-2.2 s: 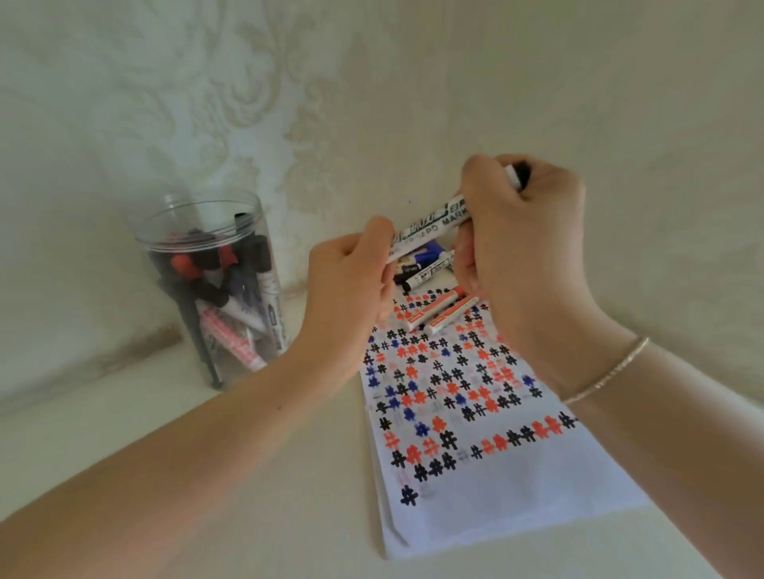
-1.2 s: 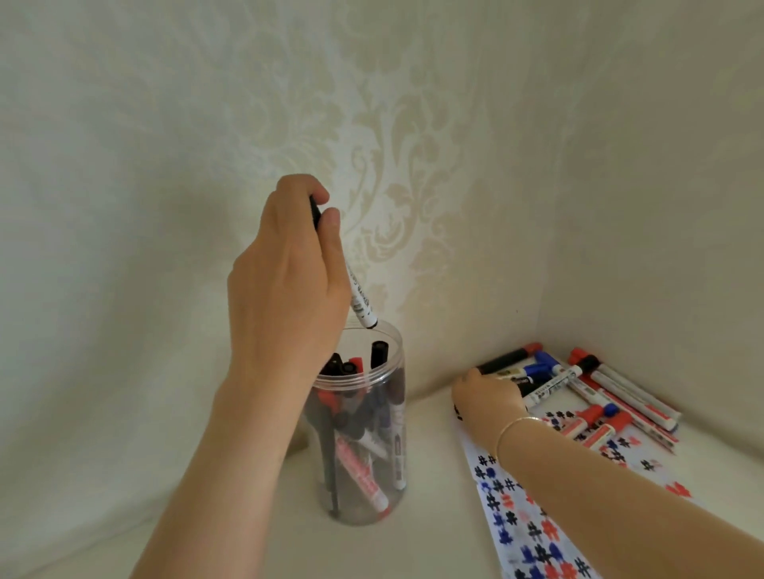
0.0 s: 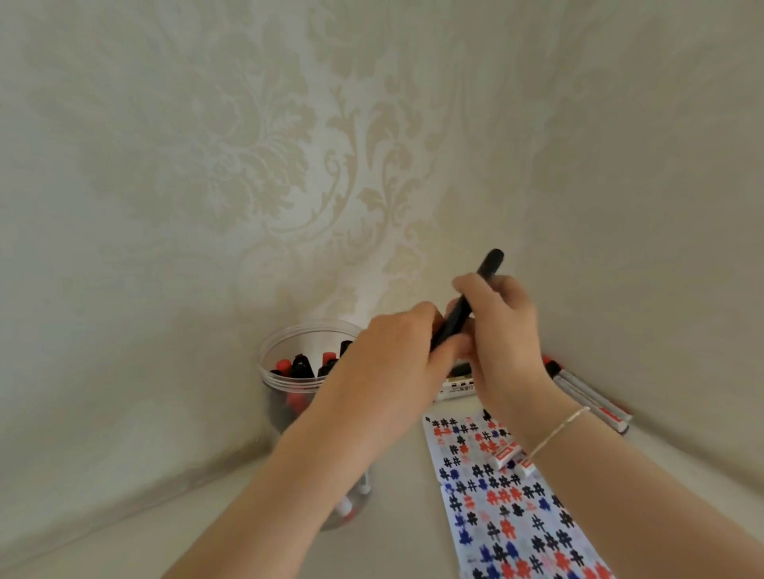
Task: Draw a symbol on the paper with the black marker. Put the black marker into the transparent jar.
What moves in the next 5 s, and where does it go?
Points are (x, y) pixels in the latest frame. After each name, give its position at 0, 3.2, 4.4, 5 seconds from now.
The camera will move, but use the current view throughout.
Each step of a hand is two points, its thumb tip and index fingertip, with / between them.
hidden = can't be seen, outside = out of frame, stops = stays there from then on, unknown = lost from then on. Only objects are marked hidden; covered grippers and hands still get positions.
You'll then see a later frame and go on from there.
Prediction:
all-black marker: (462, 308) outside (597, 444) (560, 410)
left hand: (473, 333)/(453, 335) outside (580, 493)/(565, 453) (536, 413)/(529, 417)
right hand: (454, 286)/(462, 291) outside (547, 409)/(554, 424) (586, 370)/(564, 391)

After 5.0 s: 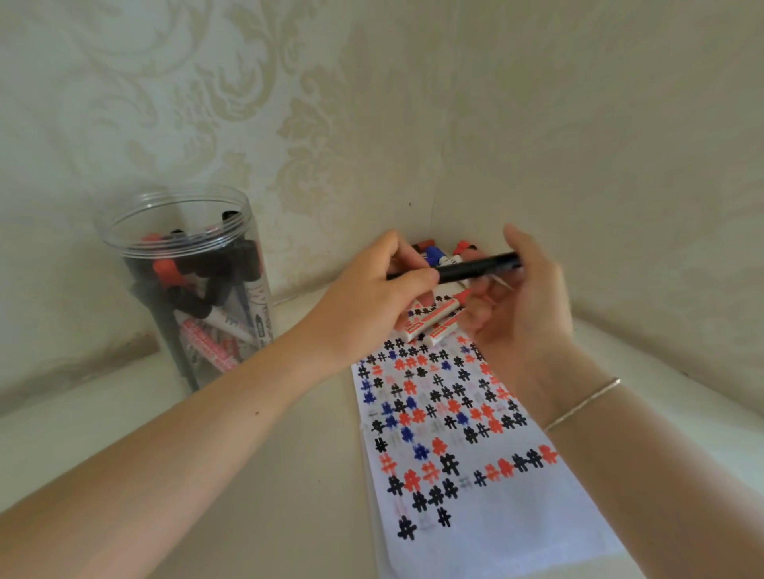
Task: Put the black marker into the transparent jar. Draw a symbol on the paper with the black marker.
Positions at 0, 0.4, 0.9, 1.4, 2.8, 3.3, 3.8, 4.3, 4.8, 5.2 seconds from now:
all-black marker: (458, 271) (421, 257) (343, 159) (122, 85) hidden hidden hidden hidden hidden hidden
white marker with black cap and striped end: (394, 279) (394, 279) hidden hidden (298, 129) (336, 67) (502, 208) (552, 424) (530, 420) (533, 422)
left hand: (434, 273)/(426, 277) (396, 231)/(380, 253) (338, 105)/(304, 90) outside (216, 81)/(222, 149) (317, 121)/(338, 114) (395, 213)/(367, 220) (463, 454)/(443, 453) (456, 466)/(442, 458) (458, 469)/(442, 459)
right hand: (487, 231)/(467, 255) (450, 246)/(452, 261) (367, 180)/(374, 196) (359, 290)/(359, 267) (297, 78)/(284, 88) (255, 56)/(300, 85) (423, 184)/(422, 196) (479, 444)/(502, 465) (465, 446)/(490, 462) (469, 447)/(506, 470)

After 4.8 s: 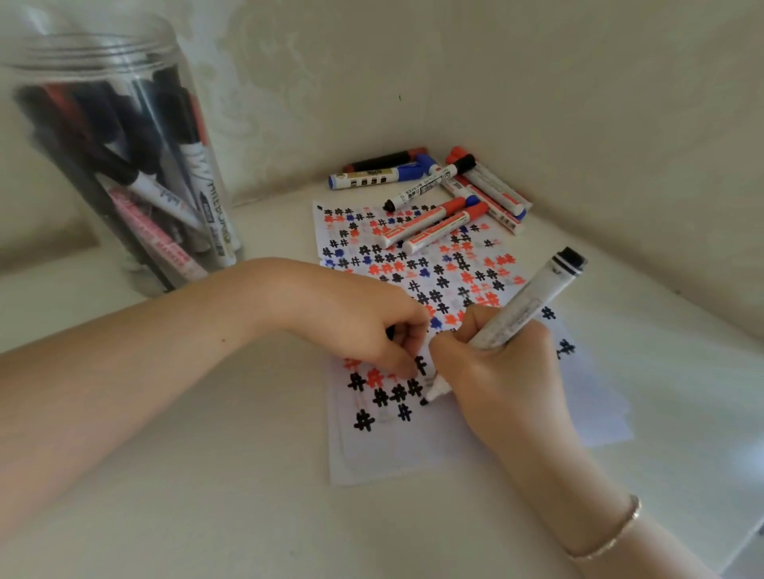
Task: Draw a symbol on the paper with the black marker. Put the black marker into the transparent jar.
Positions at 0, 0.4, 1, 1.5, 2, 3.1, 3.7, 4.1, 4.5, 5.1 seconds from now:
white marker with black cap and striped end: (509, 322) (511, 322) (511, 326) (507, 321) (509, 319) (555, 227) (515, 230) (456, 180) (410, 169) outside
left hand: (425, 368)/(412, 359) (427, 370)/(411, 360) (427, 367)/(411, 359) (427, 364)/(412, 356) (428, 362)/(412, 354) (402, 315)/(430, 273) (424, 267)/(441, 240) (392, 151)/(371, 160) (406, 105)/(375, 123) unknown
right hand: (436, 346)/(462, 364) (440, 347)/(477, 368) (428, 350)/(445, 367) (428, 357)/(449, 372) (432, 355)/(452, 372) (479, 206)/(480, 232) (446, 198)/(444, 212) (494, 155)/(479, 179) (453, 193)/(448, 198) outside

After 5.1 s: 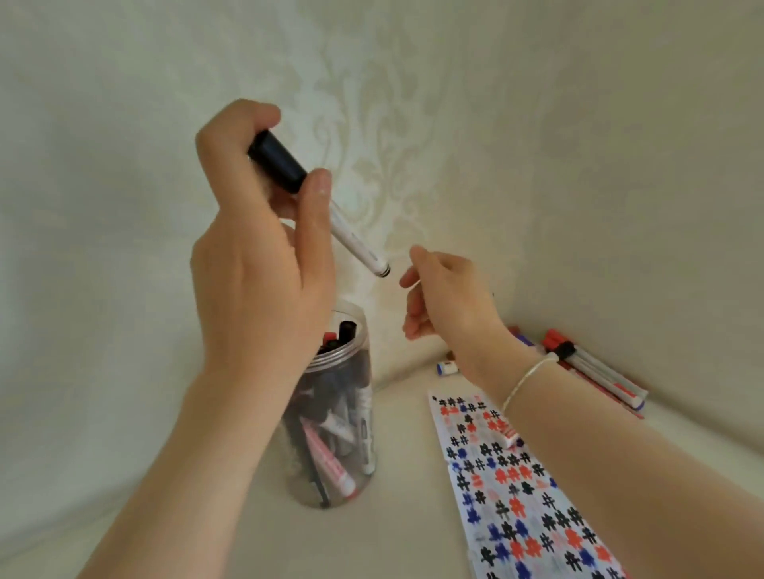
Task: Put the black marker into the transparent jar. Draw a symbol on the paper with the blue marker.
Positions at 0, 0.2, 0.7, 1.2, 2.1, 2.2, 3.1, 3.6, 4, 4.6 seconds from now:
white marker with black cap and striped end: (322, 208) (315, 245) (331, 279) hidden hidden hidden hidden hidden hidden hidden
white and gold marker with blue cap: (485, 367) (485, 367) (485, 367) (417, 321) (510, 317) (511, 316) (504, 283) (502, 289) (480, 262) (509, 319)
left hand: (315, 160)/(274, 111) (312, 196)/(294, 156) (342, 221)/(335, 192) (384, 282)/(377, 302) (493, 323)/(471, 280) (512, 346)/(472, 333) (488, 305)/(507, 320) (496, 303)/(489, 349) (470, 289)/(473, 327) (510, 333)/(506, 373)
right hand: (414, 256)/(402, 284) (448, 345)/(441, 327) (454, 366)/(446, 351) (422, 344)/(421, 331) (498, 276)/(505, 307) (502, 262)/(496, 312) (449, 278)/(474, 300) (439, 275)/(487, 300) (434, 254)/(473, 265) (470, 294)/(478, 316)

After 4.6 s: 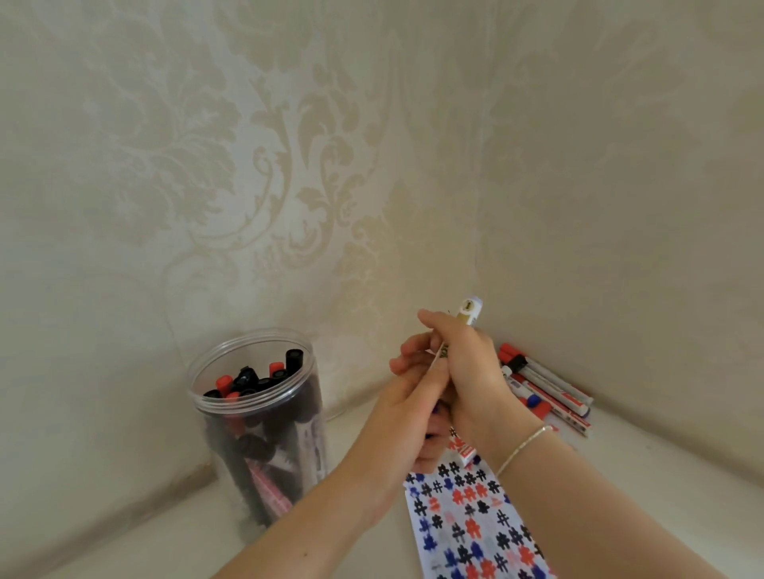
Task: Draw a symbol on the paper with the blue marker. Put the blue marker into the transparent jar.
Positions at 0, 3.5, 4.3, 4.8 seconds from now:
white and gold marker with blue cap: (450, 340) (635, 488) (567, 477) (496, 423)
left hand: (451, 354)/(450, 393) (480, 515)/(507, 493) (533, 532)/(531, 503) (498, 391)/(497, 439)
right hand: (415, 315)/(422, 338) (564, 461)/(582, 484) (530, 455)/(528, 465) (526, 384)/(561, 445)

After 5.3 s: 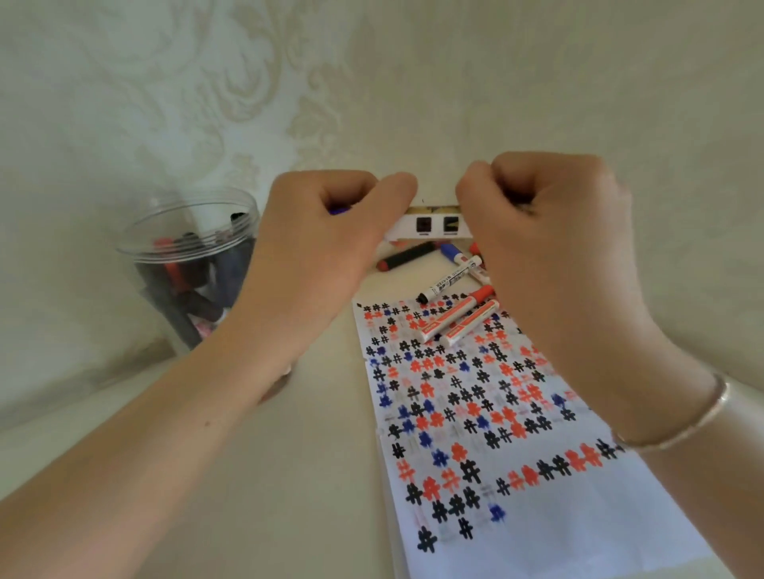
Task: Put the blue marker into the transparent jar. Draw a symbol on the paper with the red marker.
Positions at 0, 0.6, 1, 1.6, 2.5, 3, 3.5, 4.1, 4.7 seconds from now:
white and gold marker with blue cap: (430, 222) outside (43, 87) (31, 97) (167, 184) (224, 248) (249, 315) stops
left hand: (412, 174)/(388, 243) outside outside outside (182, 116)/(159, 78) (227, 215)/(216, 195) (253, 197)/(224, 254) (218, 44)/(258, 90) (376, 244)/(388, 224)
right hand: (471, 167)/(511, 233) (228, 193)/(190, 202) unknown

